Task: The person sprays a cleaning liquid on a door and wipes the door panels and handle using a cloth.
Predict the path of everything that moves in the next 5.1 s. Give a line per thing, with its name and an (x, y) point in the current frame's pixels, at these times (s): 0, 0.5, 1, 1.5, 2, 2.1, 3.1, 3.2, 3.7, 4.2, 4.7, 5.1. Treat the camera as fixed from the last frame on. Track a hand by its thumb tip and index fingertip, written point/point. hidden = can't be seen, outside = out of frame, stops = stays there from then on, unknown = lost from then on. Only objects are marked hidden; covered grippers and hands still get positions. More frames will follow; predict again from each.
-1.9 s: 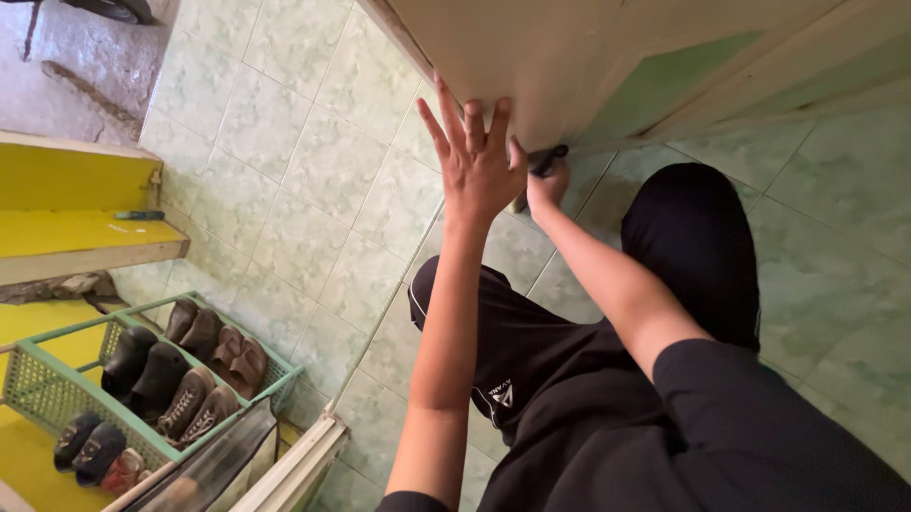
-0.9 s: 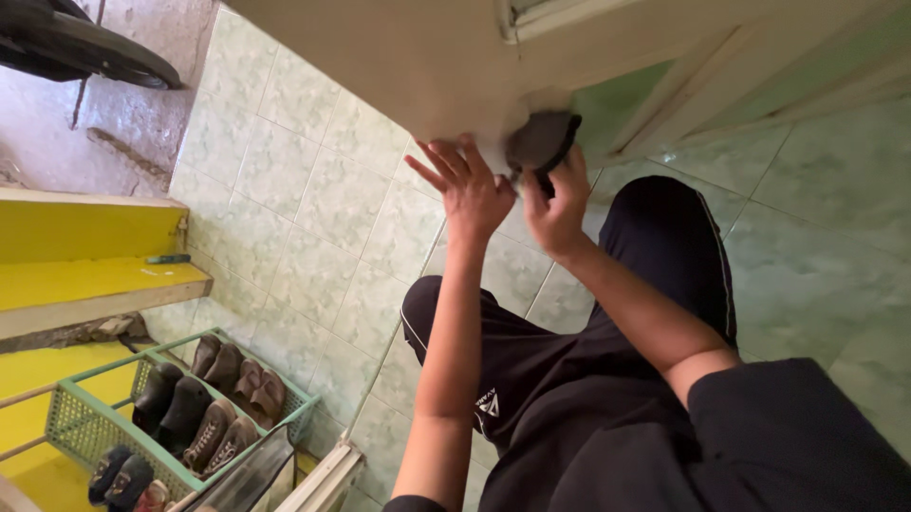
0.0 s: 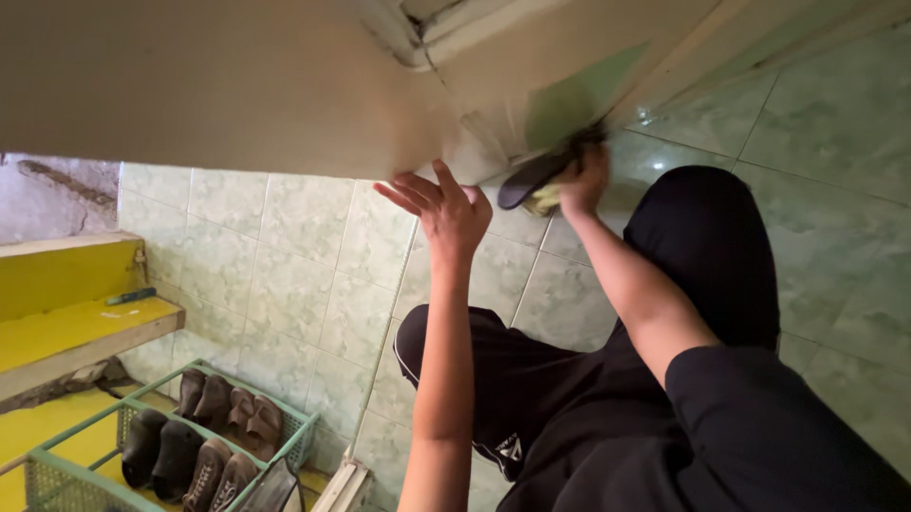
gray and yellow cloth: (547, 175) (548, 166) (560, 163) (807, 42) (721, 70) (709, 75) outside outside outside outside outside outside
left hand: (461, 182)/(429, 152) (490, 194)/(465, 154) (537, 207)/(550, 159) (607, 67)/(627, 11) (638, 72)/(652, 22) (634, 75)/(645, 26) (596, 104)/(581, 74) (619, 65)/(607, 37) outside outside outside outside
right hand: (574, 162)/(584, 144) (539, 179)/(547, 163) (587, 161)/(571, 152) (769, 81)/(762, 62) (684, 89)/(733, 50) (675, 96)/(714, 57) outside outside outside outside outside outside

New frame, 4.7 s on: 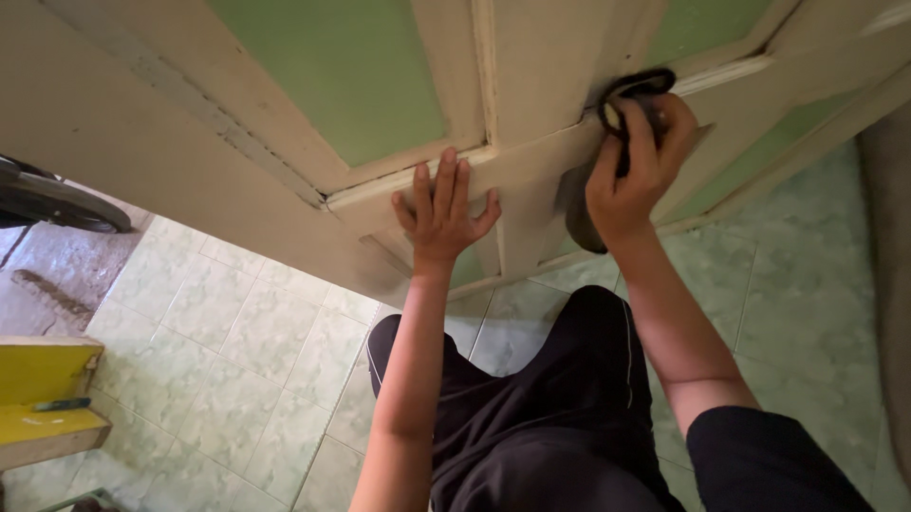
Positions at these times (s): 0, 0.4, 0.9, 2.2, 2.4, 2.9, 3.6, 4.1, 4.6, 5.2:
gray and yellow cloth: (615, 135) (635, 134) (588, 172) (493, 177) (367, 218) (366, 219) (492, 227) (495, 266) (570, 296) (622, 279)
left hand: (489, 187)/(460, 157) (488, 188)/(458, 158) (487, 188)/(456, 157) (364, 232)/(317, 214) (343, 238)/(294, 220) (343, 234)/(301, 216) (338, 235)/(291, 217) (423, 244)/(355, 236) (553, 310)/(534, 272) (591, 285)/(603, 279)
right hand: (616, 135)/(621, 105) (645, 136)/(646, 101) (595, 156)/(628, 125) (474, 198)/(474, 173) (358, 243)/(343, 221) (391, 244)/(353, 209) (507, 203)/(498, 189) (504, 266)/(495, 249) (584, 294)/(577, 277) (642, 292)/(637, 287)

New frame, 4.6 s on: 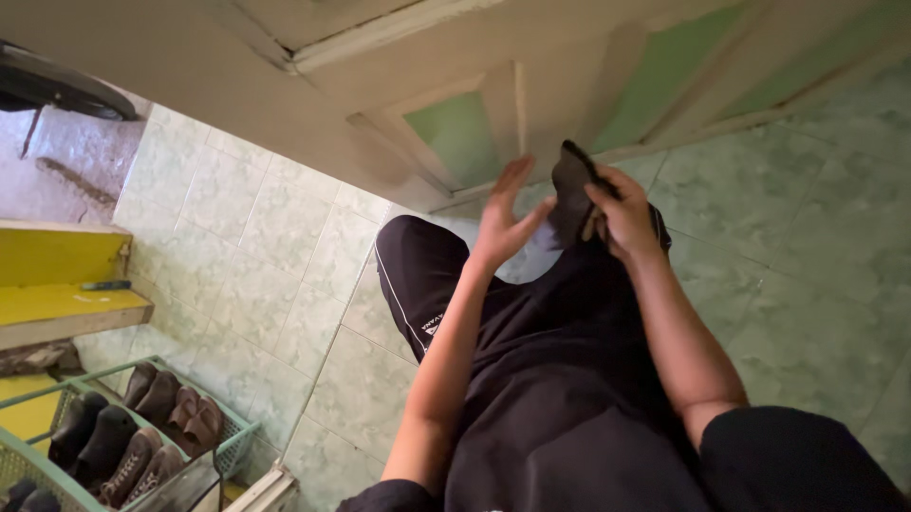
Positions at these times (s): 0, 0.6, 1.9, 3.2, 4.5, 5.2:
gray and yellow cloth: (574, 192) (628, 171) (628, 79) (617, 163) (578, 92) (614, 2)
left hand: (548, 204)/(531, 162) (592, 178)/(607, 171) (538, 83)/(530, 52) (540, 93)/(526, 74) (513, 136)/(490, 98) (585, 43)/outside
right hand: (589, 190)/(584, 171) (648, 186)/(644, 181) (576, 130)/(575, 102) (591, 143)/(585, 145) (526, 111)/(524, 75) (562, 26)/outside

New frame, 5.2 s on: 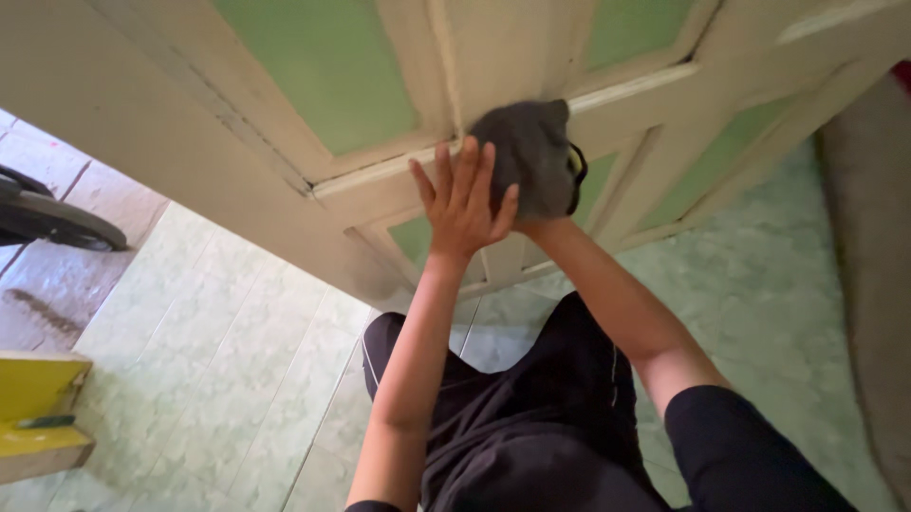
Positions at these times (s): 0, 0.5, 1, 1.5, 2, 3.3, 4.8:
gray and yellow cloth: (530, 156) (630, 81) (557, 115) (606, 106) (539, 191) (466, 228) (408, 167)
left hand: (510, 184)/(485, 144) (507, 148)/(462, 95) (513, 158)/(457, 93) (519, 158)/(464, 90) (460, 188)/(451, 149) (407, 239)/(408, 233) (389, 216)/(343, 173)
right hand: (496, 174)/(496, 146) (583, 88)/(595, 66) (532, 123)/(530, 96) (563, 114)/(566, 93) (591, 166)/(565, 147) (565, 194)/(551, 192) (392, 169)/(387, 141)

